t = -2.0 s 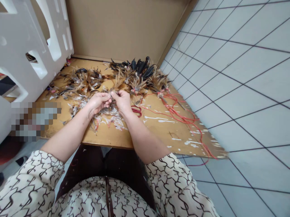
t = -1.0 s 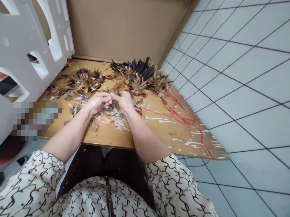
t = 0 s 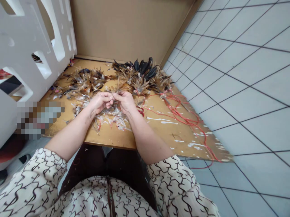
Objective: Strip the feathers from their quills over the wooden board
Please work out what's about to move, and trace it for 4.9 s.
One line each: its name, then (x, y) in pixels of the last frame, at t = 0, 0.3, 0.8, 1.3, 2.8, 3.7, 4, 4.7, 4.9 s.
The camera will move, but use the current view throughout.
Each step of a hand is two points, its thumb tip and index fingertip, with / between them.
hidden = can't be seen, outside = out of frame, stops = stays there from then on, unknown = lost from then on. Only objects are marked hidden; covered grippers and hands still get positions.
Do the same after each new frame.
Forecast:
small bunch of brown feathers: (116, 90) (116, 90) (116, 90) (115, 90) (104, 84) (106, 85) (106, 85) (104, 84) (104, 84)
left hand: (116, 98)/(112, 100) (117, 97)/(115, 99) (116, 97)/(112, 99) (117, 98)/(112, 101) (106, 92)/(104, 93) (107, 93)/(104, 93) (107, 93)/(105, 94) (106, 92)/(104, 93) (105, 92)/(103, 92)
right hand: (110, 92)/(114, 96) (110, 90)/(116, 96) (109, 92)/(114, 96) (110, 94)/(115, 97) (127, 85)/(130, 88) (119, 108)/(117, 107) (119, 106)/(119, 108) (125, 101)/(126, 100) (121, 106)/(123, 106)

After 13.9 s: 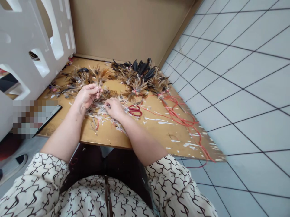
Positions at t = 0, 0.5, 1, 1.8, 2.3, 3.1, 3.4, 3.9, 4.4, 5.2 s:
small bunch of brown feathers: (100, 79) (92, 74) (82, 70) (90, 75) (95, 77) (97, 81) (97, 81) (98, 80) (98, 79) (102, 80)
red string: (181, 119) (181, 119) (181, 119) (181, 119) (181, 119) (181, 119) (181, 115) (183, 118) (180, 114) (177, 113)
left hand: (102, 88)/(99, 89) (94, 83)/(91, 85) (87, 79)/(85, 81) (94, 82)/(90, 84) (97, 86)/(94, 87) (98, 89)/(96, 89) (100, 88)/(97, 89) (99, 87)/(96, 88) (99, 88)/(97, 88) (103, 90)/(101, 90)
right hand: (105, 106)/(104, 108) (110, 104)/(108, 104) (80, 115)/(80, 115) (107, 109)/(107, 107) (140, 106)/(140, 108) (168, 106)/(168, 107) (170, 120)/(168, 120) (166, 119)/(162, 119) (148, 94)/(151, 95) (130, 103)/(125, 103)

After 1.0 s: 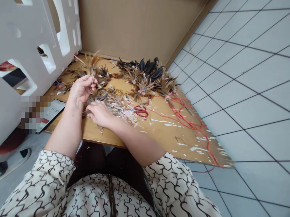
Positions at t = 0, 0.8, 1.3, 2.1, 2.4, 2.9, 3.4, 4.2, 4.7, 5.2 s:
small bunch of brown feathers: (92, 68) (99, 73) (103, 76) (105, 80) (106, 79) (107, 79) (107, 78) (111, 79) stops
left hand: (96, 78)/(94, 80) (102, 81)/(98, 83) (105, 85)/(102, 86) (105, 88)/(104, 88) (107, 88)/(105, 89) (107, 87)/(104, 88) (107, 87)/(105, 87) (111, 90)/(109, 90) stops
right hand: (87, 114)/(86, 114) (114, 109)/(114, 107) (148, 108)/(148, 109) (177, 109)/(177, 110) (178, 123)/(175, 123) (174, 121)/(169, 121) (157, 95)/(161, 97) (136, 104)/(132, 103) (143, 94)/(144, 95) (145, 93)/(147, 95)

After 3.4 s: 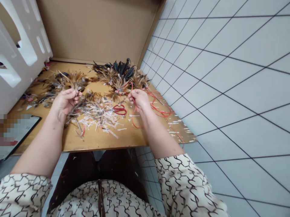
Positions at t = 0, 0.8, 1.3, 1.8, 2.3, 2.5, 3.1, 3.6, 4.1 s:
small bunch of brown feathers: (76, 83) (81, 84) (80, 84) (80, 84) (88, 88) (89, 88) (84, 85) (87, 87) (85, 87)
left hand: (79, 92)/(77, 92) (84, 94)/(81, 94) (83, 94)/(80, 94) (83, 94)/(81, 95) (90, 98)/(88, 99) (92, 98)/(89, 100) (88, 95)/(85, 95) (90, 97)/(88, 98) (87, 95)/(85, 96)
right hand: (128, 92)/(131, 93) (114, 103)/(110, 103) (117, 93)/(118, 94) (116, 93)/(119, 94) (101, 101)/(104, 101) (99, 101)/(100, 101) (105, 97)/(103, 94) (91, 104)/(89, 105) (95, 102)/(94, 106)

